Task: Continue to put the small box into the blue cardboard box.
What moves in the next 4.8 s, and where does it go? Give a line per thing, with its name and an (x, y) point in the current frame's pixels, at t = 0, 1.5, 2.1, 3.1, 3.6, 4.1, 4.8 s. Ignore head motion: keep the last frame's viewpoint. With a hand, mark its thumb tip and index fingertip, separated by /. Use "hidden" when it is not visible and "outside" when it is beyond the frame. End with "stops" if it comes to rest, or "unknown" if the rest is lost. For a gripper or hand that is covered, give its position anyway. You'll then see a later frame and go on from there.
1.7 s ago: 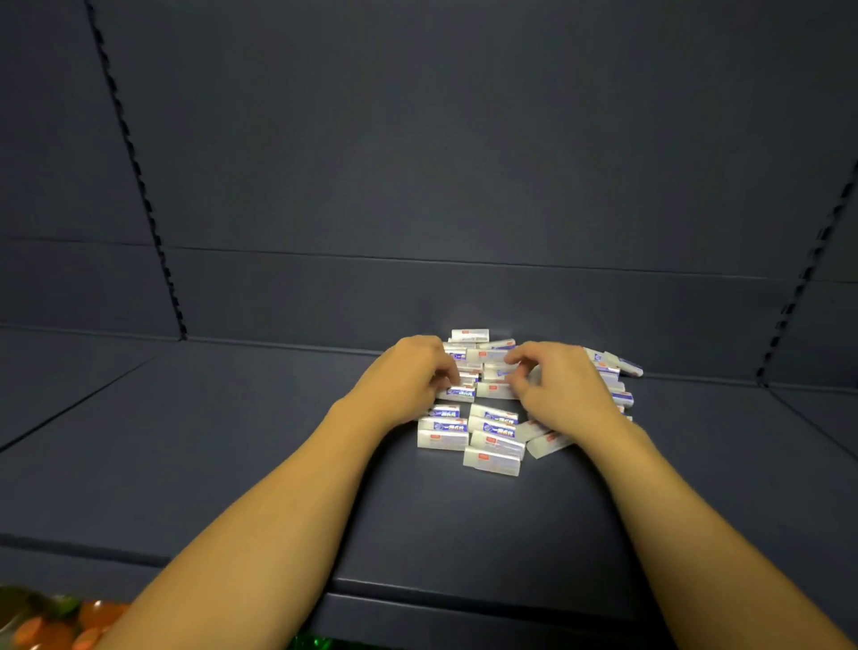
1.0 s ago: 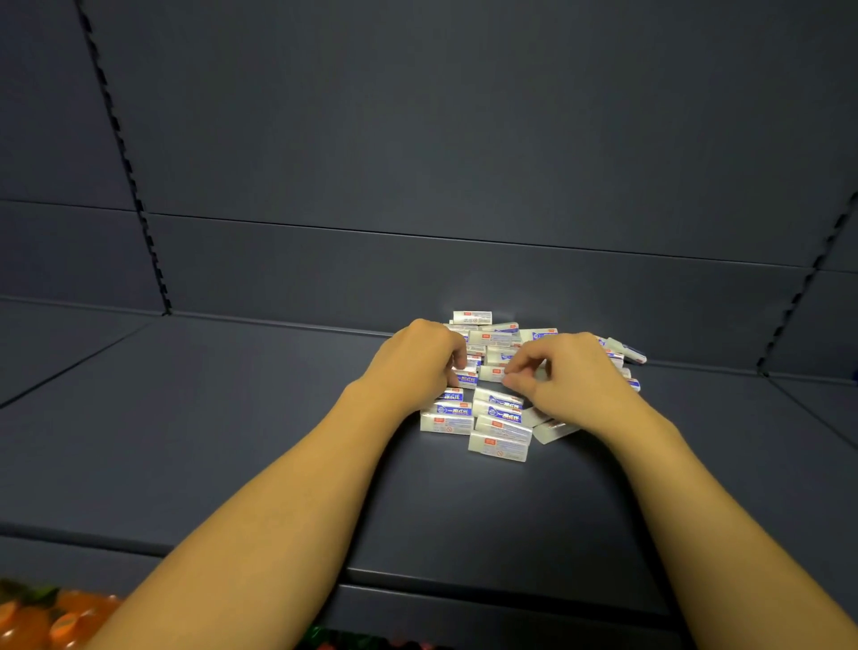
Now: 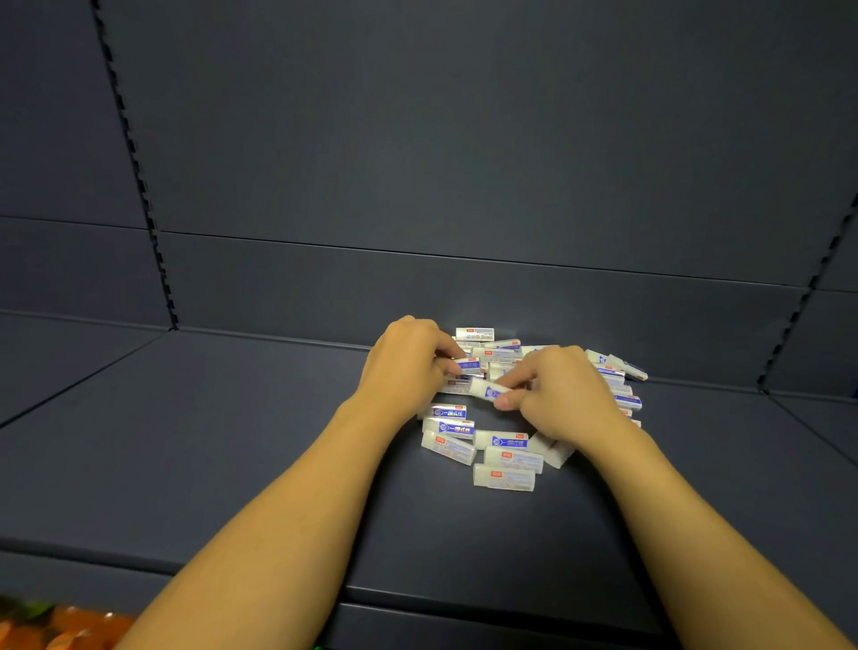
small white eraser box: (466, 366) (743, 437) outside outside outside outside outside
small white eraser box: (492, 391) outside outside outside outside outside outside
left hand: (452, 359)/(461, 352) (703, 429)/(709, 423) outside outside outside outside outside
right hand: (494, 394)/(491, 382) outside outside outside outside outside outside

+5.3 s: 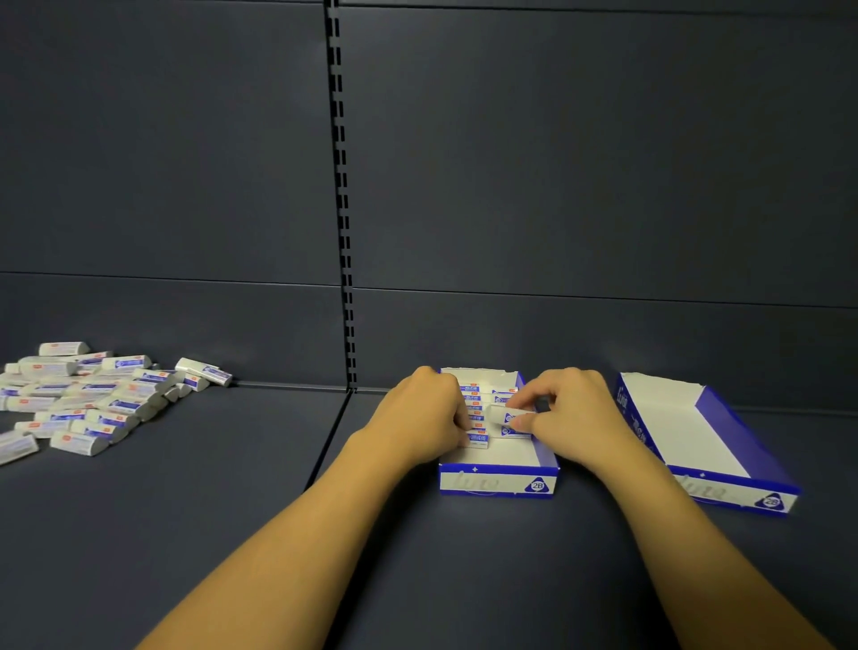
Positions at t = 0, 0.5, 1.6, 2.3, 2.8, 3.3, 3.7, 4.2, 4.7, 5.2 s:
small white eraser box: (508, 417) (506, 437) (508, 441) (522, 447) hidden hidden hidden hidden hidden hidden
left hand: (468, 429)/(469, 418) (466, 429)/(469, 419) (466, 433)/(468, 420) (335, 393)/(334, 401) (139, 454)/(135, 461) outside outside outside outside outside
right hand: (510, 416)/(509, 399) (508, 436)/(506, 421) (504, 443)/(508, 430) (474, 394)/(475, 365) (344, 457)/(349, 437) (118, 478)/(146, 452) outside/(7, 468) outside/(12, 403) (43, 380)/(50, 380) (35, 374)/(33, 377)

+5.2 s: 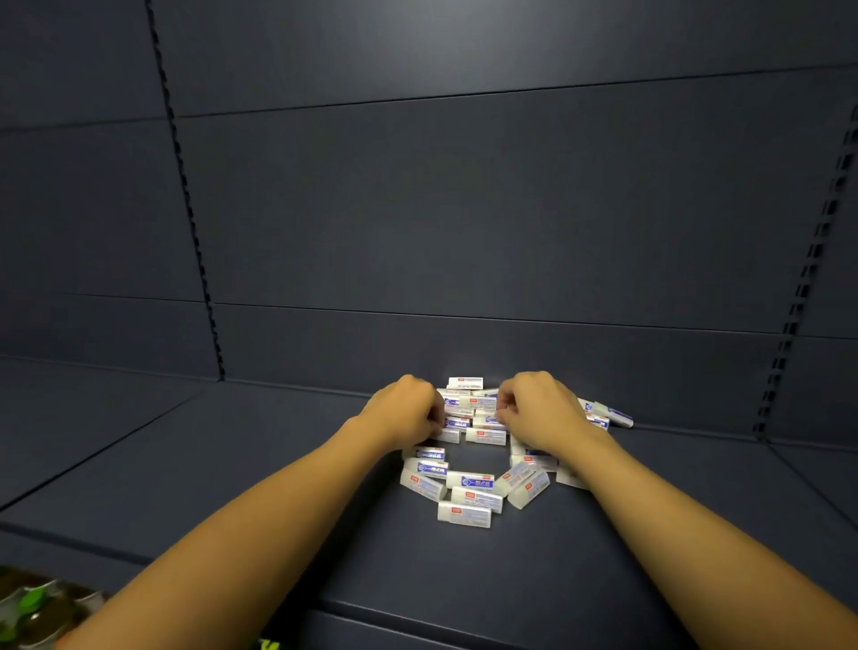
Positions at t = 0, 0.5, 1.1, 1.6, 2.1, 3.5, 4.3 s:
small white eraser box: (445, 436) (443, 436) (442, 438) (443, 441) (438, 435) (482, 418) (720, 511)
small white eraser box: (485, 436) (485, 436) (485, 439) (478, 449) (480, 447) (551, 410) outside
left hand: (435, 425)/(438, 425) (433, 439)/(439, 424) (431, 434)/(437, 428) (435, 436)/(438, 430) (426, 431)/(432, 426) (467, 415)/(471, 411) (695, 508)/(706, 507)
right hand: (500, 410)/(501, 413) (501, 417)/(499, 426) (491, 445)/(496, 438) (504, 440)/(497, 448) (493, 446)/(484, 442) (555, 426)/(556, 411) outside

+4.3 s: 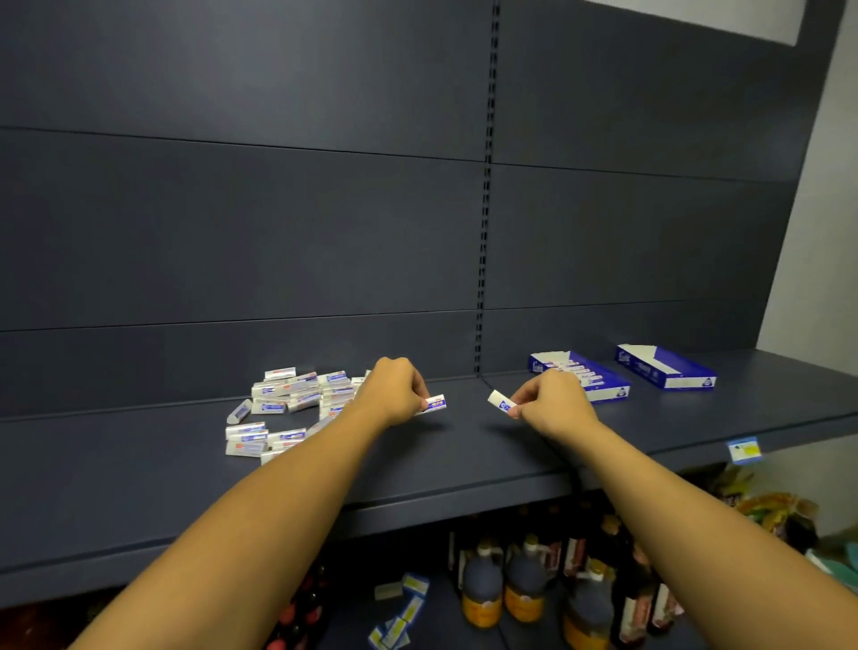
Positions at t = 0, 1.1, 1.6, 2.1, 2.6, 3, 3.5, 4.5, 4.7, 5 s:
small white eraser box: (432, 403) (567, 360) (586, 348) (584, 360) (581, 373) (581, 382) stops
small white eraser box: (504, 403) (619, 359) (613, 353) (598, 363) (595, 366) (596, 370) (595, 378) (596, 386) stops
left hand: (420, 405)/(426, 403) (553, 363)/(554, 363) (574, 351)/(572, 351) (570, 362)/(570, 359) (567, 374)/(568, 371) (571, 383)/(569, 381) stops
right hand: (510, 414)/(510, 410) (626, 365)/(624, 362) (618, 354)/(614, 350) (599, 365)/(593, 358) (597, 367)/(590, 360) (598, 371)/(589, 364) (596, 379)/(587, 371) (593, 384)/(590, 380) stops

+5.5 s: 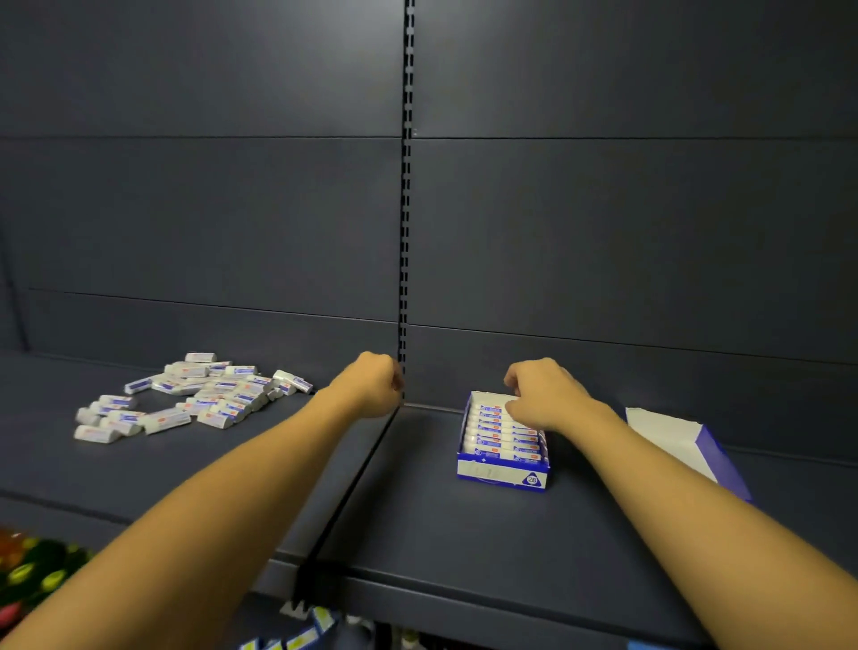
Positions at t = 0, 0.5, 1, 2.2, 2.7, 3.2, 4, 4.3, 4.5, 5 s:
small white eraser box: (139, 385) (139, 385) (139, 385) (139, 385) (139, 385) (139, 383) (134, 389) (126, 390) (121, 392) (116, 391)
left hand: (386, 392)/(396, 392) (288, 397)/(288, 394) (130, 423)/(136, 413) (61, 353)/(87, 357) (118, 368)/(134, 370) (135, 370)/(146, 371) (130, 387)/(132, 382) (122, 386)/(120, 381) (118, 387)/(116, 383) (107, 400)/(113, 386)
right hand: (509, 406)/(507, 385) (412, 412)/(411, 408) (298, 427)/(298, 424) (182, 369)/(186, 364) (182, 377)/(187, 365) (185, 364)/(186, 358) (184, 375)/(181, 374) (159, 383)/(163, 383) (154, 387)/(158, 385) (154, 395)/(164, 389)

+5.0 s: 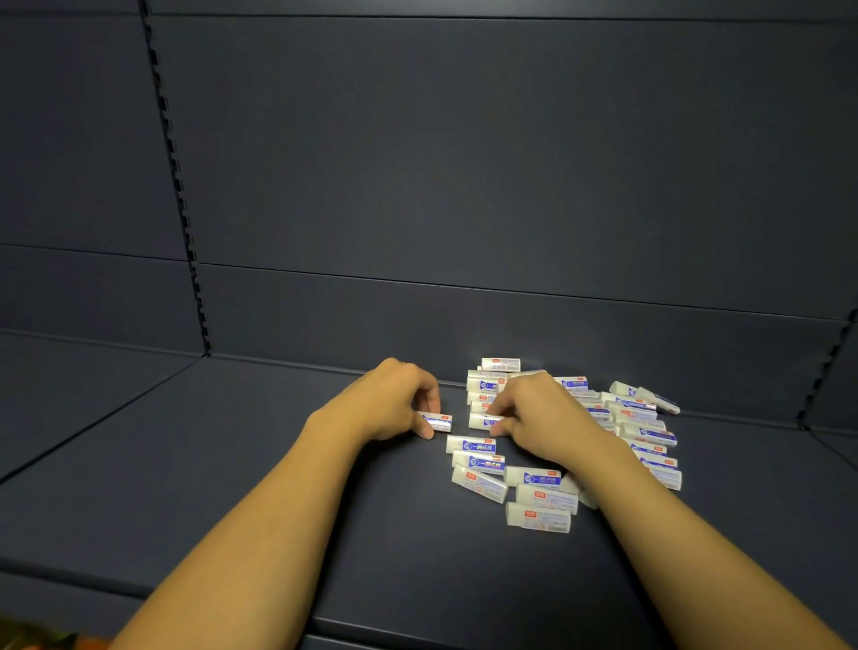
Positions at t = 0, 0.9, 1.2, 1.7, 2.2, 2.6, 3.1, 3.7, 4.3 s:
small white eraser box: (434, 422) (454, 383) (539, 386) (769, 426) outside outside outside outside outside
small white eraser box: (488, 422) (571, 400) (661, 405) outside outside outside outside outside outside
left hand: (428, 436)/(431, 415) (448, 394)/(453, 383) (531, 392)/(530, 382) (753, 436)/(742, 422) outside outside outside outside outside
right hand: (488, 426)/(487, 414) (576, 405)/(575, 392) (679, 412)/(671, 403) outside outside outside outside outside outside

